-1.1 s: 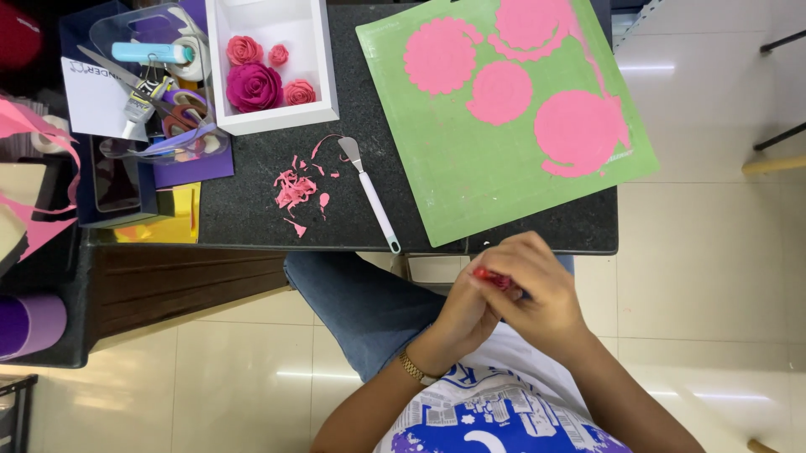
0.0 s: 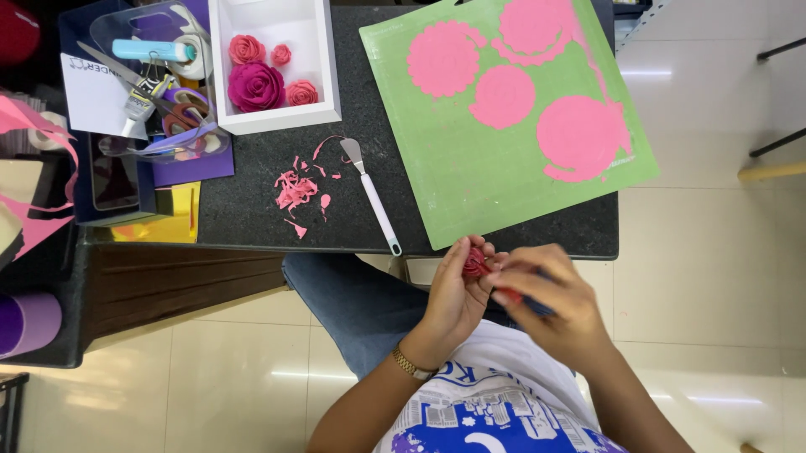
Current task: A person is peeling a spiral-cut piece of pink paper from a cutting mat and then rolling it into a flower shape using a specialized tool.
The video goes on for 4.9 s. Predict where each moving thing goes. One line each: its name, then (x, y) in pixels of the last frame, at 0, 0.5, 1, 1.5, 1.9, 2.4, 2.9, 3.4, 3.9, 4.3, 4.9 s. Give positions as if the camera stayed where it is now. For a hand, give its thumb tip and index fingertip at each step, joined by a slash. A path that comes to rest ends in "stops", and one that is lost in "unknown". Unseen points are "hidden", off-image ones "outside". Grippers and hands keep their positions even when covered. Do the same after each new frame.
small rolled pink paper flower: (475, 263) (480, 269) (495, 266) (485, 274) (494, 286) (482, 265) (494, 274) (493, 277) (490, 273) (488, 269) (494, 278)
red tweezers: (506, 289) (536, 276) (559, 272) (547, 278) (525, 262) (523, 300) (559, 261) (528, 274) (551, 276) (559, 268) (568, 270)
left hand: (468, 240)/(482, 243) (474, 242)/(487, 262) (481, 263)/(505, 244) (477, 247)/(510, 262) (487, 249)/(519, 266) (477, 244)/(492, 250) (495, 273)/(511, 258) (507, 285)/(512, 271) (505, 280)/(503, 268) (499, 274)/(502, 259) (503, 280)/(506, 269)
right hand: (495, 291)/(491, 279) (534, 290)/(522, 274) (548, 282)/(551, 269) (540, 287)/(544, 273) (522, 274)/(516, 233) (505, 294)/(490, 288) (537, 268)/(595, 211) (521, 283)/(510, 269) (520, 279)/(535, 268) (543, 284)/(576, 247) (559, 280)/(595, 259)

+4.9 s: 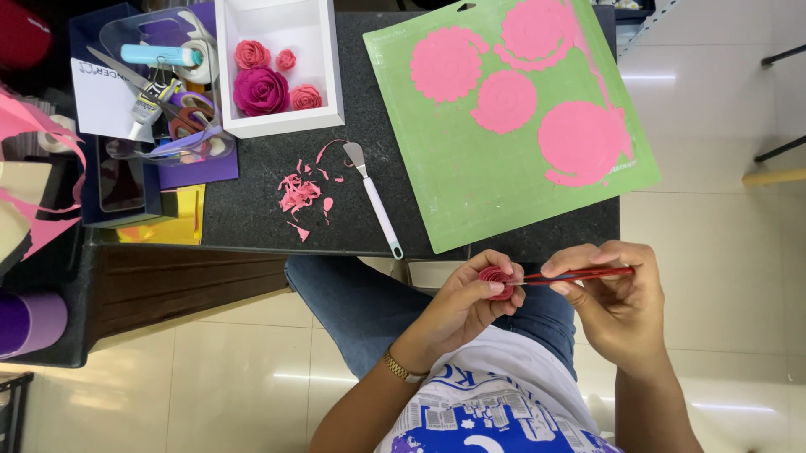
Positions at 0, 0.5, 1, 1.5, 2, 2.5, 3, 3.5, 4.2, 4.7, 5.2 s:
small rolled pink paper flower: (496, 283) (486, 275) (418, 229) (382, 177) (325, 94) (288, 68) (294, 69) (288, 73) stops
red tweezers: (570, 276) (604, 245) (510, 213) (504, 195) (498, 177) (498, 177) (498, 177) (498, 177) (493, 193) (562, 188) (458, 166)
green cutting mat with pink spirals: (511, 120) (511, 120) (511, 120) (511, 120) (511, 120) (511, 120) (511, 120) (511, 120) (501, 120) (514, 141) (527, 148)
left hand: (505, 284)/(508, 274) (485, 266)/(503, 244) (430, 240)/(433, 191) (358, 160)/(386, 137) (234, 155)/(257, 126) (175, 190)/(163, 178) (186, 186)/(172, 175) (183, 182)/(172, 171) (429, 186)/(398, 141) (473, 252)/(452, 194) (385, 209)/(355, 179)
right hand: (561, 286)/(598, 265) (601, 252)/(652, 224) (497, 210)/(500, 164) (390, 202)/(374, 153) (336, 119)/(315, 75) (304, 82)/(296, 70) (300, 66)/(297, 62) (300, 50)/(295, 40) (480, 194)/(496, 194) (563, 184)/(554, 188) (456, 176)/(447, 150)

